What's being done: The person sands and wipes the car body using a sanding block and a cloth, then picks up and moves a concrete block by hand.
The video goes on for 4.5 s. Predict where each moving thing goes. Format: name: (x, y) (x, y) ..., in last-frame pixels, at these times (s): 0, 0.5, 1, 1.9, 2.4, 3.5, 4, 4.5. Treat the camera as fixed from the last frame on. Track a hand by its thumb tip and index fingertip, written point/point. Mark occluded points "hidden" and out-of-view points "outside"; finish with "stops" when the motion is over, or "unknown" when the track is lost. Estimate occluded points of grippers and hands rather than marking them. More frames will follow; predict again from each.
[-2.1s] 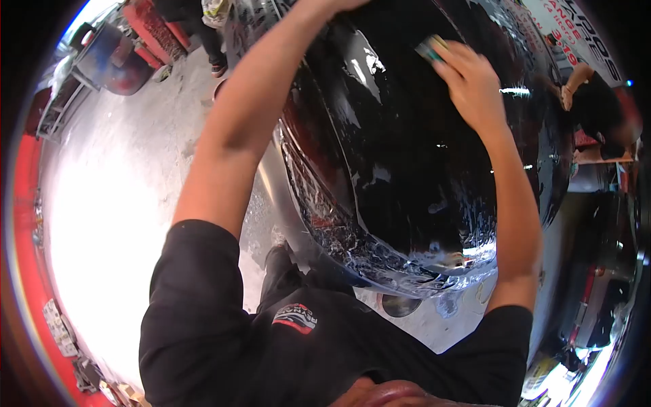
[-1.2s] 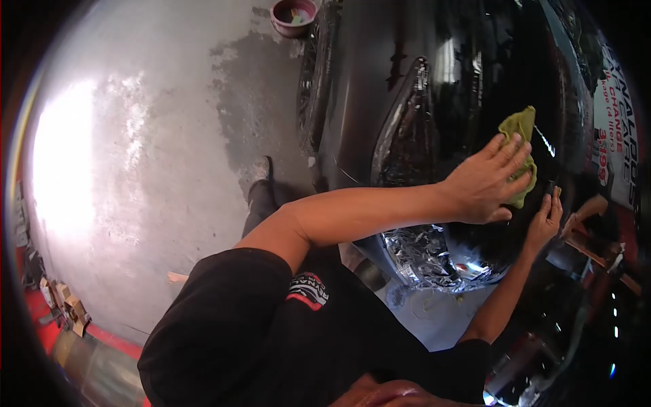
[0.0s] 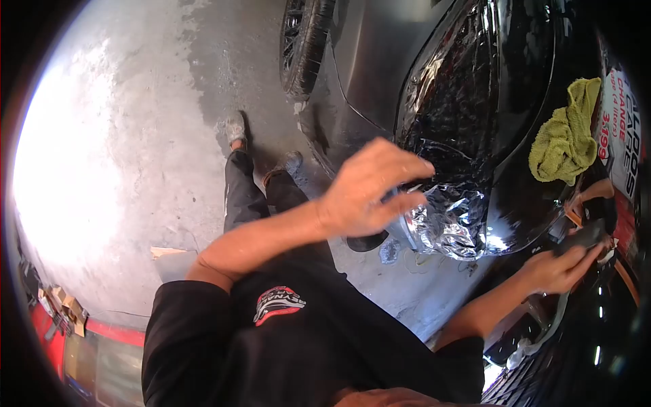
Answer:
green and yellow sanding block wrapped in grey sandpaper: (582, 239) (311, 128) (280, 67) (377, 31) outside outside outside outside
left hand: (422, 204)/(426, 170) (296, 117)/(315, 103) (293, 59)/(286, 51) (373, 56)/(388, 25) (398, 12)/outside (399, 1)/outside (387, 15)/outside outside
right hand: (585, 245)/(599, 238) (321, 157)/(346, 116) (279, 121)/(288, 84) (578, 137)/(585, 116) stops

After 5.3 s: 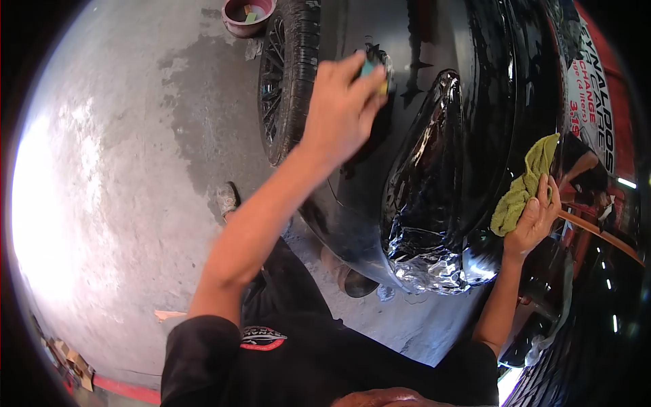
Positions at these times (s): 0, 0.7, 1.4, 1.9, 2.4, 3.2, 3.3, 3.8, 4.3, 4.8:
green and yellow sanding block wrapped in grey sandpaper: (375, 74) (381, 60) (375, 142) (381, 155) (383, 85) (362, 129) (366, 96) (361, 44) (384, 55) (386, 128)
left hand: (377, 102)/(388, 74) (379, 81)/(381, 64) (377, 164)/(380, 148) (379, 175)/(389, 157) (382, 111)/(387, 91) (359, 152)/(369, 126) (362, 120)/(370, 92) (362, 66)/(365, 34) (386, 82)/(393, 51) (383, 150)/(396, 124)

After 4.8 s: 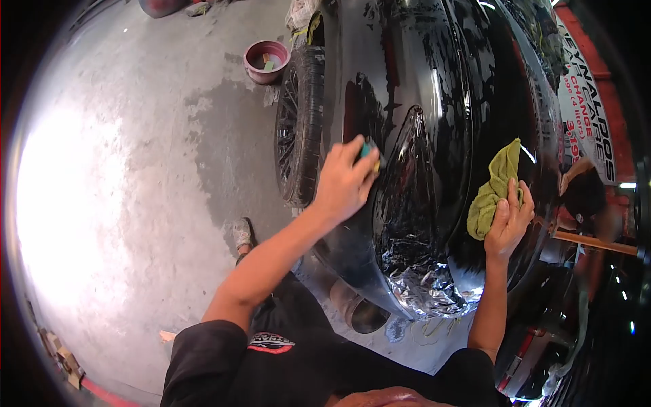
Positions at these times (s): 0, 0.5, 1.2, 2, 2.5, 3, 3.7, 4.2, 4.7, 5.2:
green and yellow sanding block wrapped in grey sandpaper: (370, 156) (368, 167) (364, 117) (357, 133) (357, 63) (359, 50) (355, 135) (349, 164) (252, 85) (208, 107)
olive green cloth: (493, 191) (493, 191) (496, 194) (496, 191) (495, 190) (494, 188) (495, 188) (495, 189) (511, 193) (525, 189)
left hand: (370, 174)/(376, 152) (364, 185)/(373, 165) (364, 144)/(368, 127) (351, 154)/(358, 132) (358, 77)/(360, 58) (360, 69)/(364, 46) (351, 154)/(363, 130) (346, 182)/(357, 161) (257, 85)/(254, 75) (213, 104)/(210, 104)
right hand: (505, 202)/(513, 180) (505, 201)/(511, 180) (507, 201)/(514, 180) (506, 201)/(514, 178) (506, 200)/(514, 179) (506, 201)/(514, 180) (506, 200)/(515, 179) (506, 200)/(514, 176) (526, 194)/(532, 182) (543, 191)/(555, 187)

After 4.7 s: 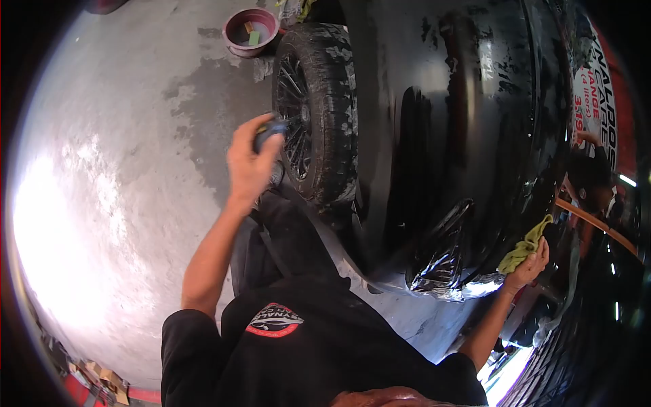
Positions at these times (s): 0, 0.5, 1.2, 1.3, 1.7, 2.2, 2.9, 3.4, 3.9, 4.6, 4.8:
green and yellow sanding block wrapped in grey sandpaper: (270, 135) (207, 143) (178, 93) (181, 92) (202, 88) (219, 72) (315, 7) (201, 83) (229, 31) (607, 126) (595, 176)
olive green cloth: (524, 247) (536, 248) (536, 248) (536, 248) (536, 248) (536, 248) (536, 248) (536, 248) (536, 248) (538, 237) (536, 236)
left hand: (277, 137)/(268, 119) (213, 141)/(206, 135) (185, 88)/(183, 84) (187, 87)/(186, 84) (209, 85)/(206, 80) (228, 69)/(224, 64) (335, 8)/outside (212, 80)/(210, 68) (240, 31)/(243, 15) (606, 149)/(610, 114) (587, 185)/(605, 166)
right hand: (535, 254)/(543, 238) (548, 261)/(558, 256) (390, 28)/(418, 10) (385, 30)/(414, 11) (372, 39)/(401, 17) (502, 108)/(528, 94) (454, 110)/(485, 80) (407, 10)/outside (377, 70)/(421, 37) (537, 254)/(554, 246) (532, 255)/(551, 251)

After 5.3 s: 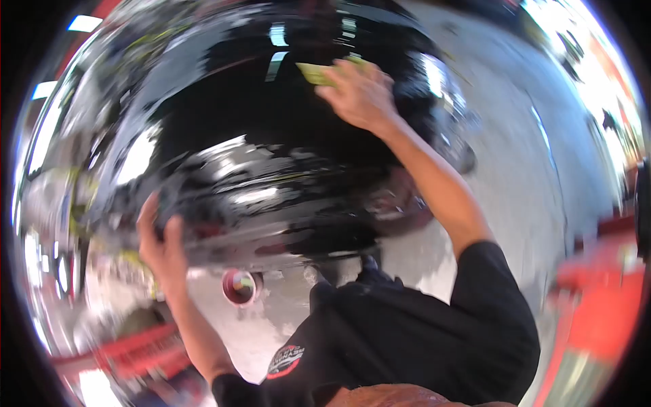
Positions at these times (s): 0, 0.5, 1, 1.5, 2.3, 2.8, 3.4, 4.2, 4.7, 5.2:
green and yellow sanding block wrapped in grey sandpaper: (168, 209) (142, 169) (115, 137) (128, 121) (186, 77) (205, 66) (242, 54) (142, 109) (128, 123) (126, 128)
olive green cloth: (325, 73) (301, 79) (269, 63) (286, 48) (320, 57) stops
left hand: (171, 218)/(153, 198) (147, 179)/(137, 155) (120, 137)/(114, 125) (130, 126)/(129, 110) (184, 84)/(189, 74) (202, 72)/(209, 61) (239, 59)/(247, 49) (143, 112)/(148, 100) (126, 129)/(131, 117) (124, 135)/(128, 122)
right hand: (323, 94)/(329, 73) (292, 97)/(299, 81) (260, 82)/(266, 61) (276, 56)/(285, 48) (308, 68)/(318, 57) stops

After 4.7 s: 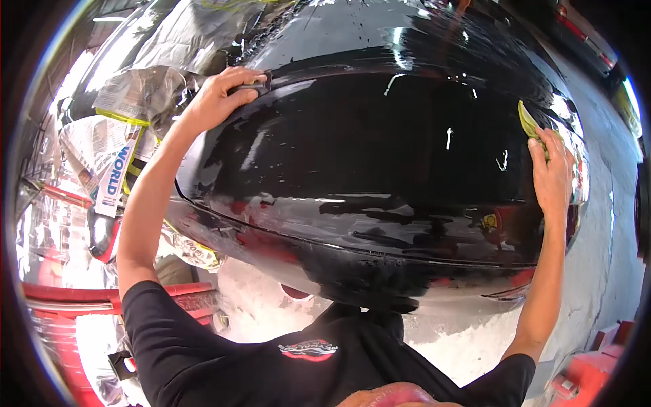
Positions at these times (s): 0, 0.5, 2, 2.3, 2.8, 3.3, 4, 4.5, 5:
green and yellow sanding block wrapped in grey sandpaper: (257, 84) (252, 90) (225, 99) (255, 66) (287, 83) (285, 98) (207, 148) (215, 104) (215, 108)
left hand: (253, 93)/(263, 77) (248, 100)/(258, 83) (234, 101)/(229, 87) (258, 73)/(254, 62) (281, 93)/(289, 75) (274, 111)/(288, 91) (211, 166)/(211, 142) (216, 113)/(216, 100) (219, 113)/(212, 102)

